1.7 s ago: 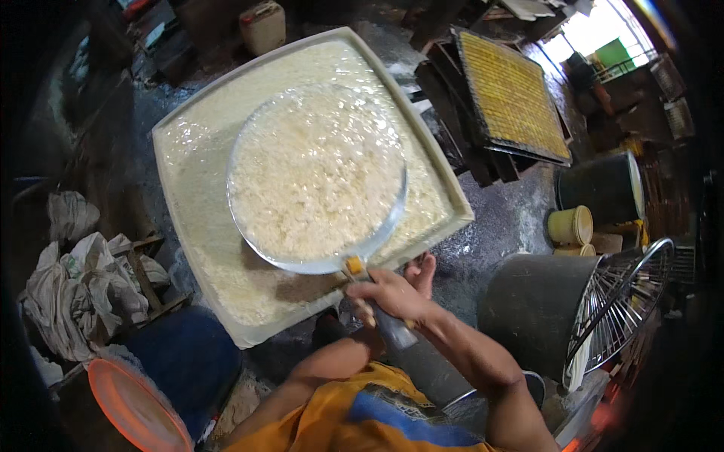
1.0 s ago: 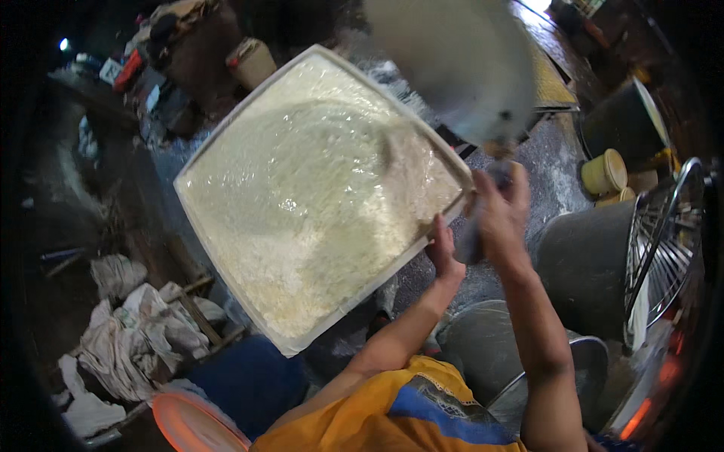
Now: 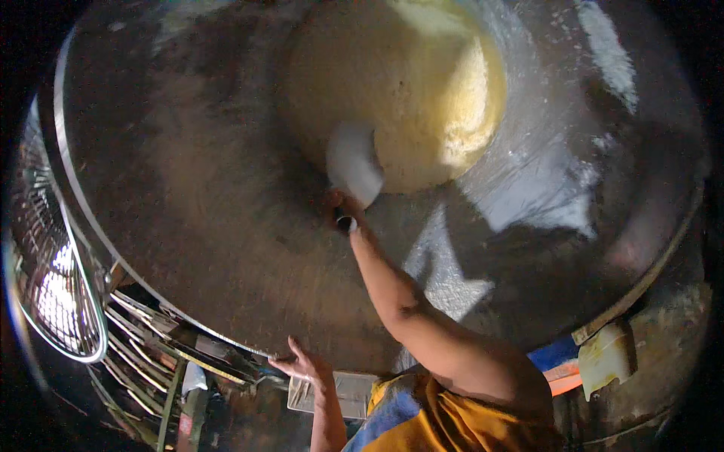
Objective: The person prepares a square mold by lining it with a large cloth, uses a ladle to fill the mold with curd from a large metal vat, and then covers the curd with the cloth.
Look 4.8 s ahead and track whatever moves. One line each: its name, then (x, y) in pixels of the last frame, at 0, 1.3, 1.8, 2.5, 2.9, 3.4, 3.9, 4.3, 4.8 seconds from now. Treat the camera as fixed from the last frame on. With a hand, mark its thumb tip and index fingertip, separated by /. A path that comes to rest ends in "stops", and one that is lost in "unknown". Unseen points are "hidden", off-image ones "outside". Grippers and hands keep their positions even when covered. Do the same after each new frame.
large metal ladle: (355, 166) outside outside outside outside outside (277, 395) outside outside
large cream cloth: (345, 393) (345, 393) (345, 393) (345, 393) (345, 393) (345, 393) (345, 364) (348, 379) (342, 378)
left hand: (290, 339)/(268, 348) (322, 367)/(311, 366) (347, 378)/(339, 372) (336, 391)/(333, 373) (350, 375)/(354, 358) (380, 356)/(381, 344) (401, 329)/(394, 319) (404, 346)/(395, 339) (425, 362)/(413, 361)
right hand: (345, 193)/(345, 196) (326, 402)/(326, 399) (352, 422)/(354, 422) (281, 442)/(270, 442) (212, 394)/(200, 391) (189, 285)/(182, 285) (165, 243)/(148, 245) (348, 330)/(337, 320) (253, 324)/(261, 321)

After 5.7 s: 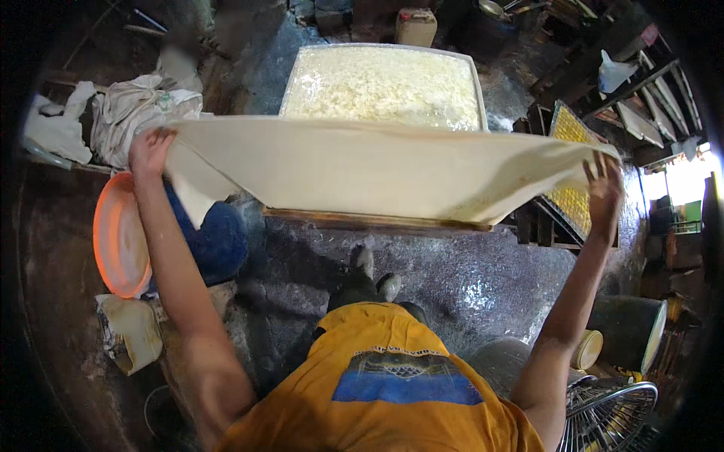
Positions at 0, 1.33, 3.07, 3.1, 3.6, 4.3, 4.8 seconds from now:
large cream cloth: (379, 169) (378, 168) (368, 118) (368, 112) (390, 92) (396, 124) (375, 118)
left hand: (152, 127)/(157, 124) (246, 129)/(239, 135) (372, 237)/(356, 243) (364, 237)/(343, 242) (461, 84)/(461, 66) (283, 33)/(284, 31) (221, 135)/(222, 130)
right hand: (617, 171)/(608, 154) (489, 160)/(475, 157) outside outside (512, 89)/(504, 76) (580, 98)/(576, 83) (549, 162)/(549, 159)

